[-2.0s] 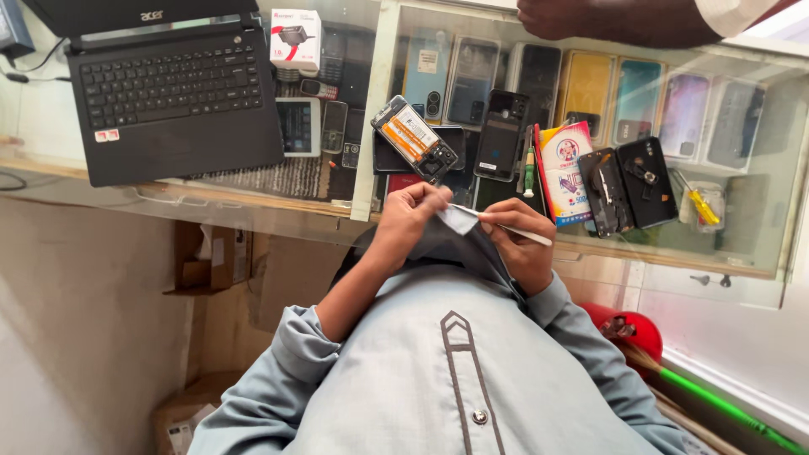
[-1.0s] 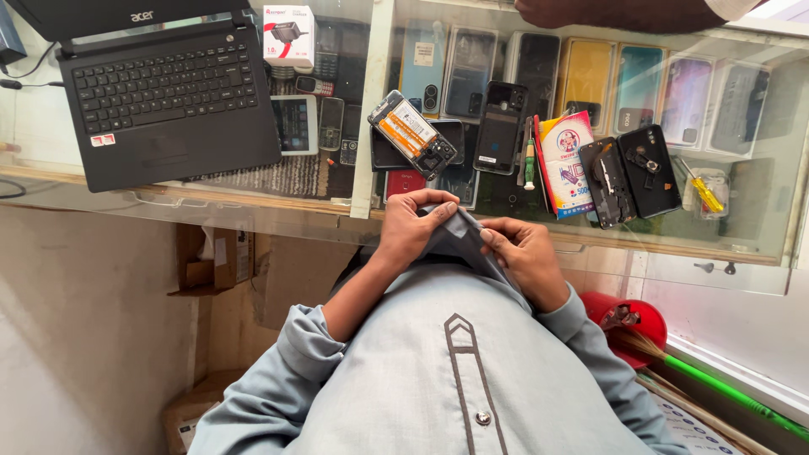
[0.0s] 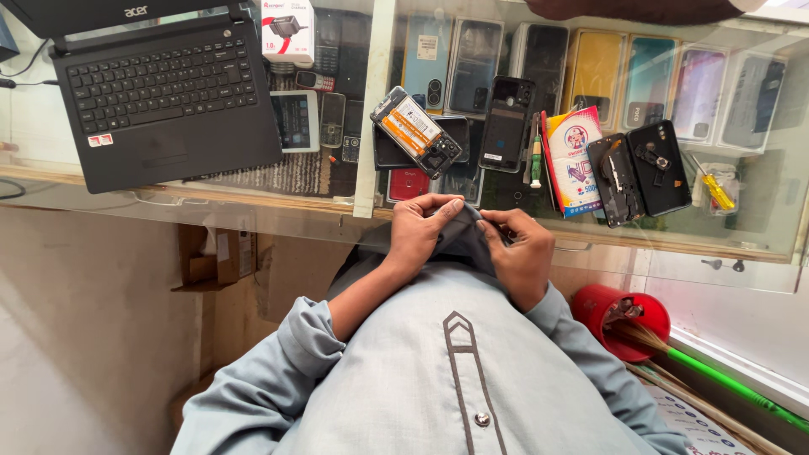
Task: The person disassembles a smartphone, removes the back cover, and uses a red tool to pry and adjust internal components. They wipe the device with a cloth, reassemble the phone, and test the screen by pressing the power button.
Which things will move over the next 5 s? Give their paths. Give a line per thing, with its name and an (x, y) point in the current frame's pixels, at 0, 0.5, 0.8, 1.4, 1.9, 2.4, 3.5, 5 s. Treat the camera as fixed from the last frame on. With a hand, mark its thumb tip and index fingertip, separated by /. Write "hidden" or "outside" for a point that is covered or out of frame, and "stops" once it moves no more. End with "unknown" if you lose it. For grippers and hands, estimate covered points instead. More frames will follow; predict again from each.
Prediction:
thin metal tweezers: (498, 230) (494, 230) (492, 230) (502, 242) (489, 212) (481, 191) (470, 188) (471, 183)
left hand: (458, 205)/(463, 201) (459, 209)/(463, 207) (460, 215)/(466, 211) (457, 201)/(463, 198) (454, 174)/(453, 167) (454, 181)/(455, 155) (437, 168)/(436, 106) (436, 168)/(439, 113)
right hand: (483, 223)/(486, 212) (479, 229)/(482, 219) (494, 226)/(483, 220) (473, 219)/(478, 203) (465, 189)/(467, 175) (461, 169)/(463, 155) (456, 164)/(454, 151) (456, 160)/(451, 148)

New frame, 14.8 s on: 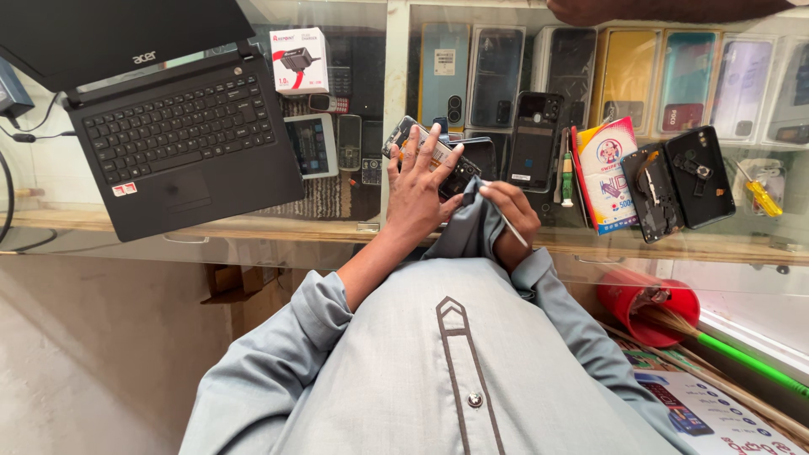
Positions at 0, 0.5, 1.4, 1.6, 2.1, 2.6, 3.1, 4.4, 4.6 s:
opened smartphone with exposed battery: (431, 158) (432, 158) (435, 162) (437, 162) (468, 234) (477, 273) (448, 254) stops
thin metal tweezers: (509, 224) (504, 223) (552, 261) (567, 258) (623, 263) (611, 262) (556, 243) (537, 241) (540, 241)
left hand: (464, 200)/(462, 148) (465, 200)/(462, 147) (434, 200)/(468, 153) (437, 203)/(467, 155) (464, 207)/(494, 207) (484, 235)/(510, 240) (463, 218)/(486, 236) (470, 216)/(478, 241) (471, 218)/(480, 240)
right hand: (487, 200)/(484, 187) (483, 202)/(480, 190) (521, 235)/(523, 224) (534, 244)/(537, 232) (597, 258)/(580, 253) (559, 256)/(560, 248) (520, 242)/(518, 232) (512, 242)/(504, 232) (511, 242)/(505, 232)

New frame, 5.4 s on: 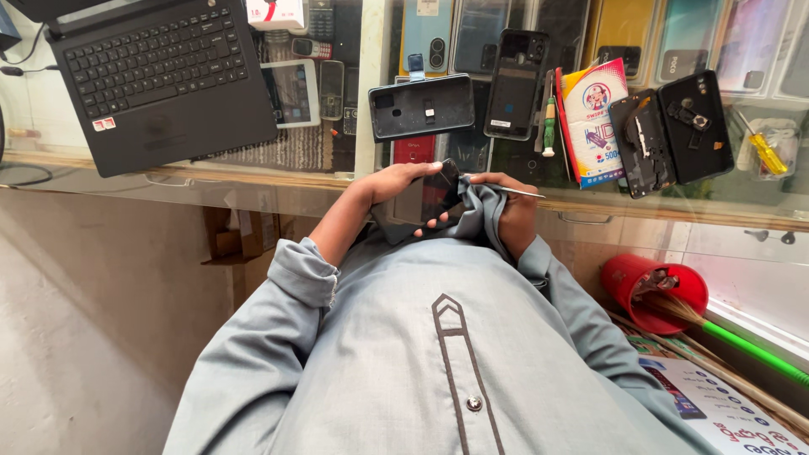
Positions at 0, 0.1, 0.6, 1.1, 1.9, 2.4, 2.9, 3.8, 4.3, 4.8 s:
thin metal tweezers: (511, 190) (512, 188) (512, 184) (512, 181) (512, 184) (512, 183) (510, 183) (512, 183) (510, 185) (537, 198)
right hand: (484, 190)/(474, 179) (484, 190)/(475, 178) (485, 188)/(477, 176) (484, 188)/(475, 176) (483, 188)/(475, 175) (482, 186)/(473, 174) (481, 187)/(473, 175) (481, 184)/(474, 173) (479, 187)/(473, 174) (499, 187)/(496, 176)

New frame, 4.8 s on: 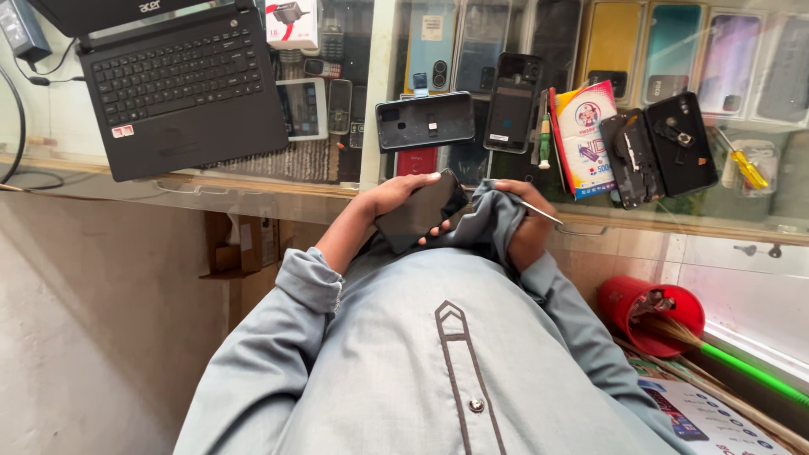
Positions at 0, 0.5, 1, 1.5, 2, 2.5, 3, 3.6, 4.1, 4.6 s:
opened smartphone with exposed battery: (421, 211) (416, 214) (428, 234) (433, 247) (436, 232) (468, 205) (450, 210) (407, 185) (412, 197) (424, 224)
thin metal tweezers: (535, 209) (584, 238) (593, 219) (581, 253) (570, 283) (576, 222) (560, 179) (518, 149) hidden hidden
left hand: (439, 172)/(459, 193) (420, 166)/(467, 181) (415, 169)/(488, 178) (417, 183)/(501, 180) (425, 180)/(488, 156) (498, 236)/(469, 133) (467, 216)/(446, 135) (400, 148)/(418, 140) (397, 164)/(416, 153) (408, 204)/(429, 184)
right hand: (498, 198)/(495, 187) (548, 248)/(539, 237) (613, 199)/(563, 205) (632, 212)/(614, 204) (562, 287)/(580, 277) (565, 221)/(526, 208) (514, 167)/(492, 177) (487, 158)/(477, 170) (498, 183)/(496, 172) (508, 172)/(501, 151)

